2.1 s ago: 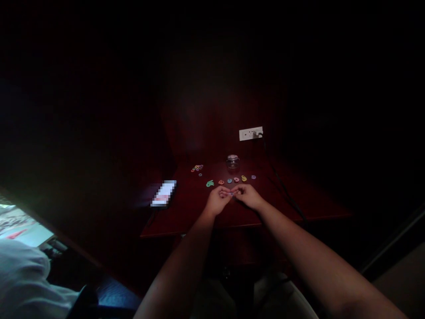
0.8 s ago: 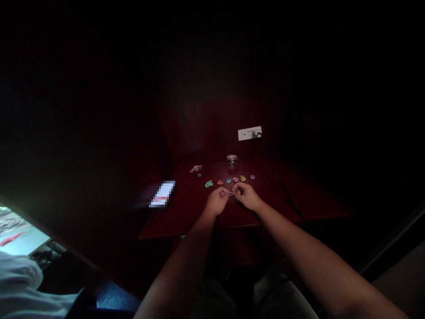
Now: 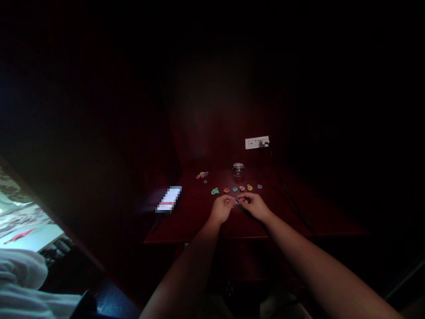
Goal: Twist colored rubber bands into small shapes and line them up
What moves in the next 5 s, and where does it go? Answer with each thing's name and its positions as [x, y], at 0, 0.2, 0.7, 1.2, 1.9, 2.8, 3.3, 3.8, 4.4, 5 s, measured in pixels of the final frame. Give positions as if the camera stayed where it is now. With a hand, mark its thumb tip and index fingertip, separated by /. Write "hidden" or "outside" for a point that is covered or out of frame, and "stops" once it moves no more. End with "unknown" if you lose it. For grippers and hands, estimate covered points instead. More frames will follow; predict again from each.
purple rubber band: [237, 201] [238, 202] [240, 202] [237, 200] [243, 193] [262, 185] stops
light blue rubber band: [205, 182] [205, 182] [205, 182] [205, 182] [205, 182] [205, 182] [205, 182] [210, 190] [219, 204] [234, 202]
left hand: [235, 201]/[236, 203] [238, 201]/[238, 205] [237, 201]/[238, 205] [235, 201]/[235, 201] [237, 200]/[236, 199] [228, 195]/[228, 196] [207, 189]/[206, 184] [205, 190]/[206, 189] [217, 202]/[220, 200] [232, 200]/[233, 197]
right hand: [239, 202]/[237, 199] [237, 204]/[235, 201] [240, 201]/[240, 202] [238, 203]/[237, 198] [246, 194]/[245, 195] [263, 187]/[262, 190] [249, 203]/[252, 207] [248, 207]/[252, 208] [233, 211]/[232, 207] [236, 201]/[236, 205]

